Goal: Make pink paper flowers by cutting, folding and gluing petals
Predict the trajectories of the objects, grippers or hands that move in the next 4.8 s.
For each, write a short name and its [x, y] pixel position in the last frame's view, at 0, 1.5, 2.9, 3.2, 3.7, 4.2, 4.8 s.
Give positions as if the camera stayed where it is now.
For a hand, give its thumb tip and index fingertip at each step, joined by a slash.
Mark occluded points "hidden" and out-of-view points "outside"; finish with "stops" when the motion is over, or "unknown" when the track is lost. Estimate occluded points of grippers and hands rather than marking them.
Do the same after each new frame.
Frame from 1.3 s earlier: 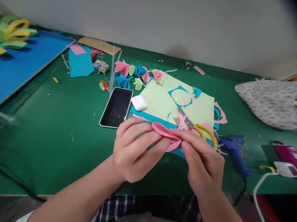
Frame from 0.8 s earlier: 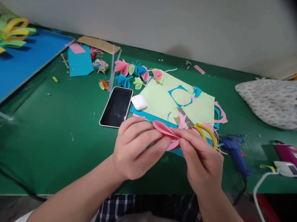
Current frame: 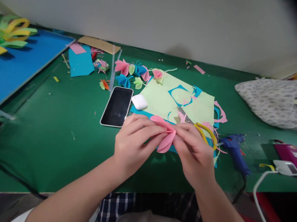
folded pink paper flower: [166, 132] [157, 128] [158, 126] [159, 125] [160, 125] [160, 125] [164, 125]
left hand: [165, 133]/[167, 132] [159, 124]/[158, 124] [160, 132]/[160, 131] [159, 131]/[161, 131] stops
right hand: [175, 138]/[166, 123] [167, 134]/[161, 125] [168, 134]/[163, 127] [168, 133]/[163, 126] [167, 134]/[163, 127] [169, 134]/[164, 127] [171, 132]/[168, 125]

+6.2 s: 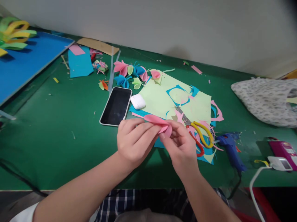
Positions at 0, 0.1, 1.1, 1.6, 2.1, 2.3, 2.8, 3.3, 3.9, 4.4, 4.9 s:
folded pink paper flower: [161, 125] [161, 125] [162, 123] [164, 123] [166, 122] [169, 122] [166, 126] [164, 128] [168, 129] [163, 132] [159, 125]
left hand: [158, 129]/[161, 128] [158, 130]/[161, 128] [159, 131]/[163, 126] [153, 132]/[166, 121] [159, 134]/[171, 126] [159, 137]/[173, 130] [160, 130]/[166, 121] [158, 127]/[163, 122] [161, 129]/[165, 125] [163, 129]/[163, 127] [163, 127]/[158, 117]
right hand: [161, 134]/[162, 122] [161, 134]/[161, 122] [166, 127]/[165, 121] [171, 123]/[169, 119] [173, 123]/[172, 119] [173, 124]/[173, 120] [173, 126]/[172, 122] [158, 140]/[168, 117] [166, 129]/[175, 114] [165, 128]/[175, 110] [164, 126]/[172, 112]

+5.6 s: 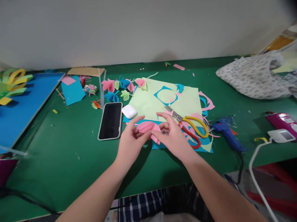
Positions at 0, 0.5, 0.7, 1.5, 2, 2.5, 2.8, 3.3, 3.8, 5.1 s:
folded pink paper flower: [150, 130] [149, 128] [150, 130] [150, 131] [151, 132] [150, 131] [151, 130] [144, 126] [145, 127] [150, 127]
left hand: [153, 131]/[145, 118] [153, 131]/[143, 115] [155, 133]/[146, 116] [155, 134]/[145, 116] [156, 133]/[142, 114] [155, 132]/[144, 115] [156, 133]/[144, 114] [149, 127]/[137, 112] [151, 129]/[140, 114] [156, 128]/[153, 121]
right hand: [153, 131]/[156, 115] [155, 129]/[157, 113] [156, 129]/[157, 114] [158, 130]/[156, 116] [156, 130]/[157, 116] [155, 129]/[158, 116] [158, 127]/[160, 115] [153, 131]/[154, 123] [157, 125]/[157, 121] [172, 132]/[169, 129]

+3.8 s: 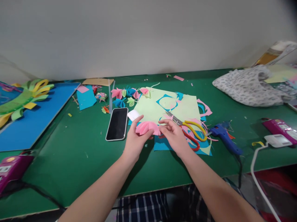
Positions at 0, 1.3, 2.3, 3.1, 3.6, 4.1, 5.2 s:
folded pink paper flower: [148, 128] [152, 128] [156, 94] [157, 96] [155, 94] [155, 95] [161, 100]
red and yellow scissors: [182, 125] [182, 125] [181, 126] [204, 120] [187, 130] [181, 134] [181, 132]
left hand: [154, 129]/[144, 117] [158, 128]/[155, 122] [170, 96]/[157, 84] [169, 97]/[156, 86] [169, 97]/[155, 83] [168, 99]/[151, 79] [174, 105]/[160, 85]
right hand: [159, 126]/[159, 123] [172, 132]/[170, 130] [192, 137]/[186, 122] [206, 145]/[195, 110] [185, 163]/[180, 118] [175, 167]/[175, 118] [162, 157]/[176, 116]

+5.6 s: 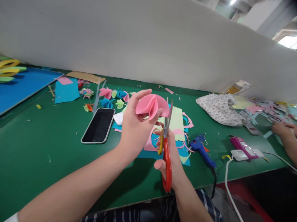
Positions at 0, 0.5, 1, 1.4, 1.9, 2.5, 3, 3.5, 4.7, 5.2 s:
left hand: [165, 112]/[154, 93] [164, 111]/[153, 93] [163, 111]/[153, 93] [165, 111]/[154, 93] [161, 111]/[154, 93] [161, 110]/[153, 91] [160, 110]/[153, 90] [159, 109]/[151, 89] [161, 113]/[156, 94] [162, 115]/[159, 97]
right hand: [152, 159]/[163, 124] [145, 157]/[163, 124] [145, 158]/[160, 129] [144, 159]/[160, 129] [144, 157]/[161, 129] [149, 152]/[159, 130] [156, 153]/[159, 130] [157, 151]/[158, 130] [154, 152]/[158, 133] [148, 155]/[161, 132]

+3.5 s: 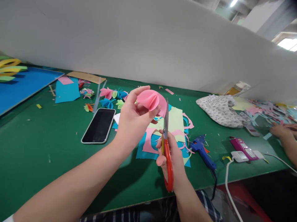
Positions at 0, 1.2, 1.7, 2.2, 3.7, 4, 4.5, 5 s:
folded pink paper flower: [152, 102] [158, 106] [158, 107] [159, 108] [158, 108] [158, 108] [158, 107] [157, 106]
left hand: [159, 109]/[151, 89] [161, 113]/[157, 95] [162, 116]/[159, 97] [162, 114]/[159, 98] [161, 114]/[160, 98] [162, 115]/[160, 98] [160, 114]/[158, 97] [161, 111]/[158, 97]
right hand: [157, 151]/[158, 130] [154, 152]/[159, 134] [148, 156]/[161, 132] unknown

